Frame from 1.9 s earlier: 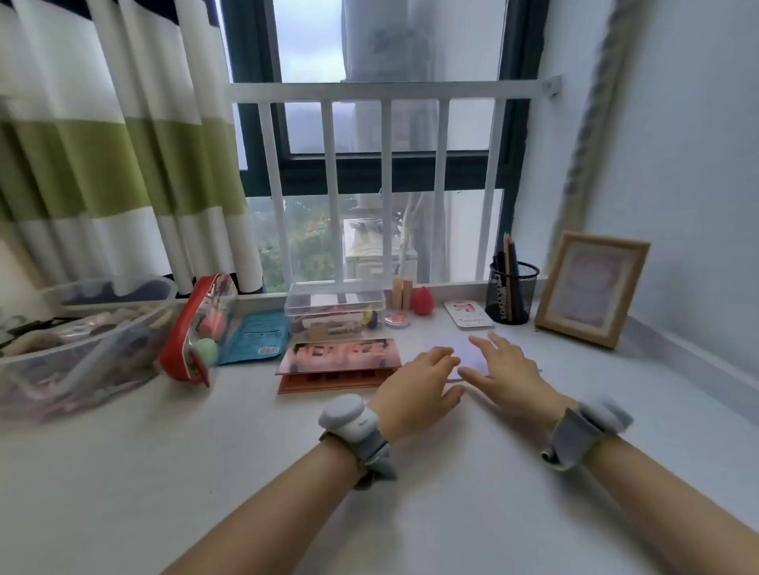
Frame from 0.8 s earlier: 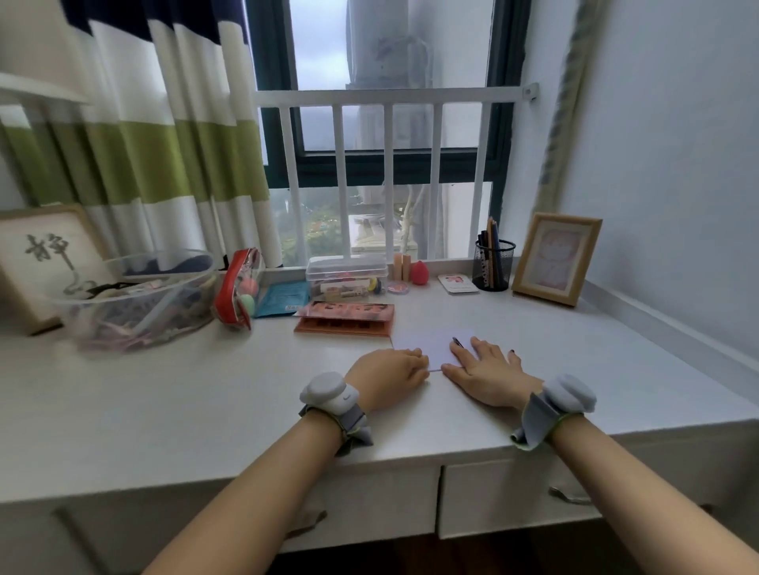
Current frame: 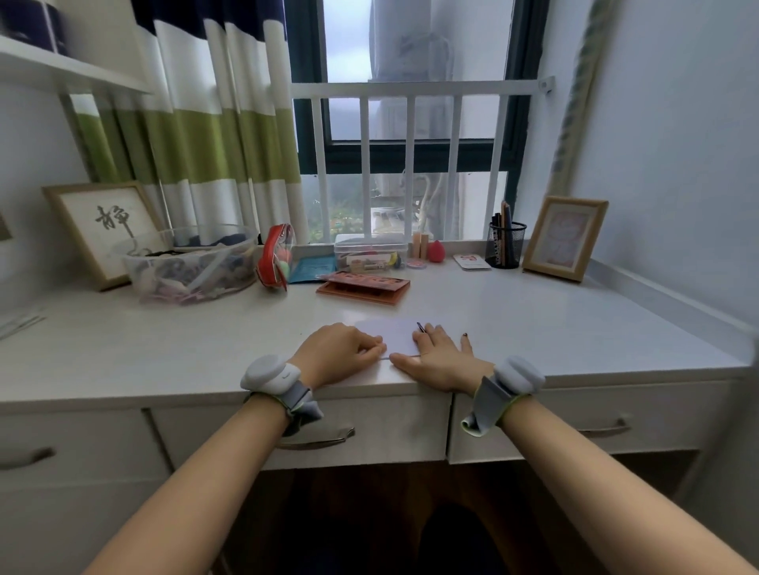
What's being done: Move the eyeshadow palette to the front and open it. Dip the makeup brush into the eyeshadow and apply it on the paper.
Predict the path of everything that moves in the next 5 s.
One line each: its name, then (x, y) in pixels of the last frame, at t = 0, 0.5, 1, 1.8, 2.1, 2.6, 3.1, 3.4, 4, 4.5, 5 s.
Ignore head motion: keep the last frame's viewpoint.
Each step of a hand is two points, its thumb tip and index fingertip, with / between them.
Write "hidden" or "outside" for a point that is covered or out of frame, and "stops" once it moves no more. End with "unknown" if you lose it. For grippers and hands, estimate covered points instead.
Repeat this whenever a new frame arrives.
orange eyeshadow palette: (364, 287) (364, 287) (368, 289) (389, 296) (388, 305) (390, 307) (387, 296) (385, 293) stops
thin black makeup brush: (431, 341) (404, 356) (404, 356) (404, 356) (404, 356) (404, 356) (404, 356) (404, 356) (403, 363) (374, 335) (400, 265)
left hand: (381, 346)/(386, 346) (361, 329)/(366, 329) (378, 290)/(392, 271) (412, 264)/(426, 245) (408, 269)/(419, 252) (403, 280)/(411, 259) (396, 321)/(406, 285) (396, 315)/(407, 282) (378, 315)/(386, 298) (349, 346)/(359, 334) (356, 334)/(361, 319)
right hand: (393, 353)/(414, 330) (363, 314)/(374, 303) (388, 295)/(388, 272) (419, 243)/(407, 240) (413, 253)/(405, 252) (416, 278)/(416, 281) (416, 289)/(421, 272) (410, 293)/(413, 271) (396, 335)/(380, 335) (395, 329)/(388, 319) (381, 270)/(378, 275)

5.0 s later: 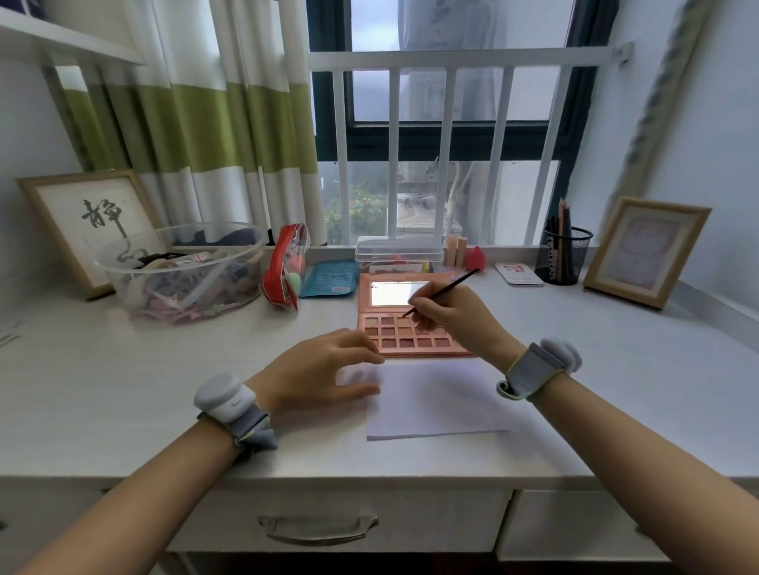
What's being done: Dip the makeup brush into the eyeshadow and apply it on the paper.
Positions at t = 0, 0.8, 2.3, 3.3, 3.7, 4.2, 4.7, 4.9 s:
thin black makeup brush: (440, 293) (397, 305) (393, 305) (401, 341) (401, 349) (405, 349) stops
left hand: (383, 390)/(388, 363) (380, 400)/(392, 369) (379, 400)/(391, 368) (388, 428)/(409, 406) stops
right hand: (415, 299)/(411, 304) (388, 299)/(382, 302) (386, 295)/(381, 308) (389, 336)/(388, 346) (389, 341)/(384, 358) (392, 343)/(387, 353) (397, 359)/(389, 362) (399, 353)/(388, 357)

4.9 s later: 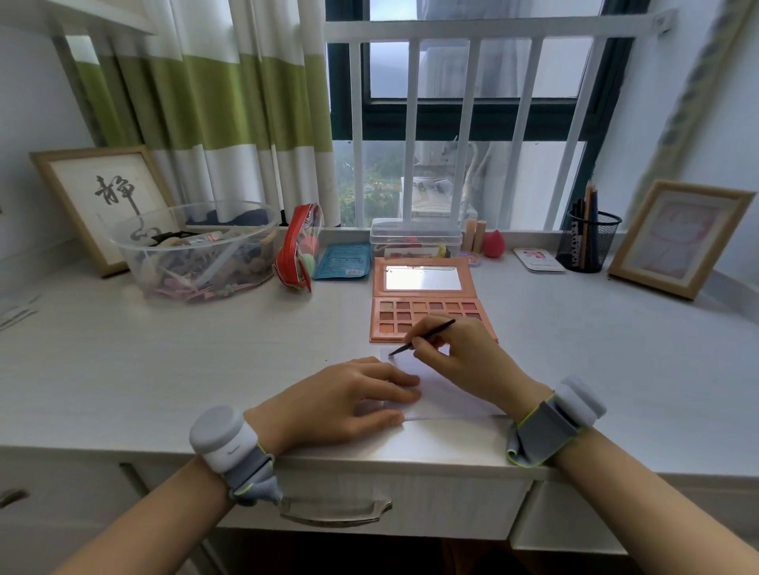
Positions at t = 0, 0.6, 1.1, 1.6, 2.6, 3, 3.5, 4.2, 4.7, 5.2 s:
thin black makeup brush: (422, 338) (422, 335) (428, 287) (424, 286) (434, 330) (437, 337) (440, 337) (443, 339) (441, 341) (443, 333)
right hand: (416, 337)/(405, 341) (415, 336)/(405, 339) (423, 284)/(416, 284) (421, 283)/(415, 288) (426, 331)/(418, 330) (431, 337)/(422, 342) (433, 337)/(424, 344) (431, 343)/(424, 338) (431, 342)/(421, 344) (433, 333)/(424, 335)

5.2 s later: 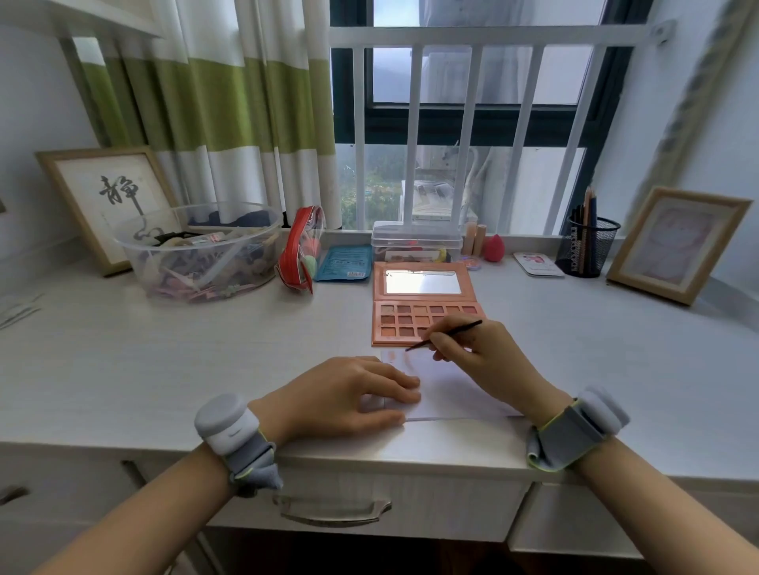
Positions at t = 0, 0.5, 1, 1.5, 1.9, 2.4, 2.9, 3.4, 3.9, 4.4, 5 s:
thin black makeup brush: (444, 336) (445, 289) (442, 288) (443, 293) (456, 313) (449, 338) (450, 339) (449, 342) (448, 341) (472, 304) (465, 300)
left hand: (409, 413)/(425, 391) (415, 413)/(428, 390) (417, 413)/(428, 391) (416, 412)/(429, 392) (416, 414)/(428, 393) (419, 414)/(426, 395) (417, 413)/(425, 395) (416, 415)/(424, 395) (417, 413)/(424, 396) (424, 418)/(433, 394) (423, 411)/(434, 394)
right hand: (434, 335)/(424, 337) (438, 285)/(434, 288) (435, 283)/(429, 288) (437, 288)/(431, 294) (443, 308)/(438, 315) (437, 336)/(431, 343) (439, 336)/(433, 344) (440, 347)/(431, 341) (441, 347)/(429, 345) (462, 306)/(452, 303) (462, 296)/(450, 302)

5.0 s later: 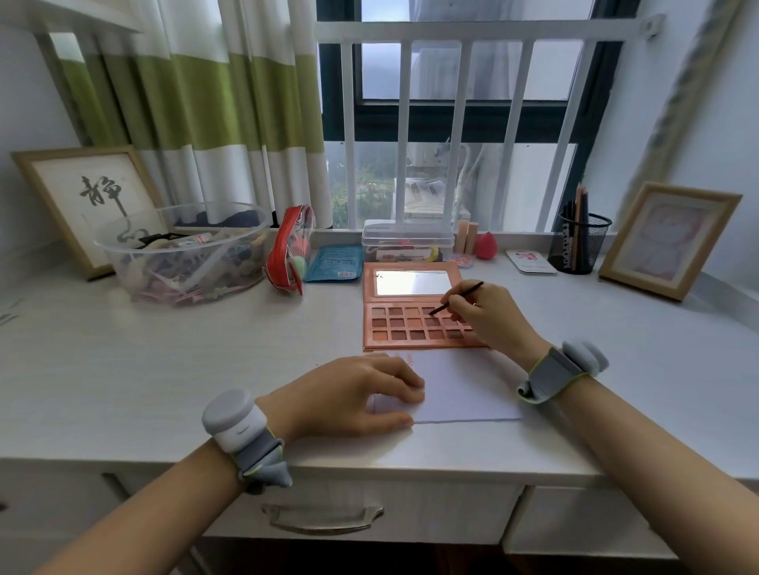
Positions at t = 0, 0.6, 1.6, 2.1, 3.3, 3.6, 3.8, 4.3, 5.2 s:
thin black makeup brush: (457, 299) (454, 298) (457, 342) (461, 343) (462, 345) (480, 295) (476, 292) (472, 291) (466, 335)
left hand: (415, 415)/(425, 396) (414, 414)/(427, 394) (413, 415)/(428, 395) (415, 415)/(429, 395) (417, 414)/(429, 394) (429, 417)/(445, 391) stops
right hand: (453, 295)/(442, 301) (452, 295)/(439, 301) (452, 340)/(439, 348) (457, 343)/(445, 348) (455, 343)/(441, 347) (476, 291)/(466, 291) (473, 289)/(466, 294) (467, 285)/(459, 290) (459, 329)/(450, 337)

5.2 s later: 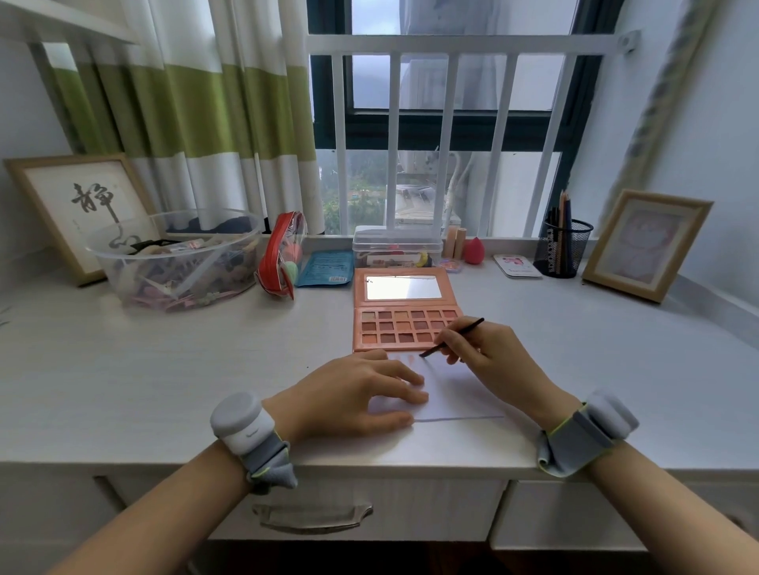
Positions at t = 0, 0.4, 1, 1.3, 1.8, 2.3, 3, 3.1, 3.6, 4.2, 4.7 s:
thin black makeup brush: (452, 337) (452, 338) (456, 339) (456, 340) (455, 345) (478, 290) (471, 299) (473, 298) (464, 332) (463, 335) (466, 340)
right hand: (445, 331)/(437, 339) (446, 331)/(437, 340) (449, 331)/(440, 343) (448, 341)/(441, 336) (450, 343)/(439, 346) (474, 282)/(466, 293) (467, 290)/(459, 303) (469, 288)/(461, 302) (458, 323)/(449, 331) (457, 323)/(448, 333) (459, 334)/(451, 337)

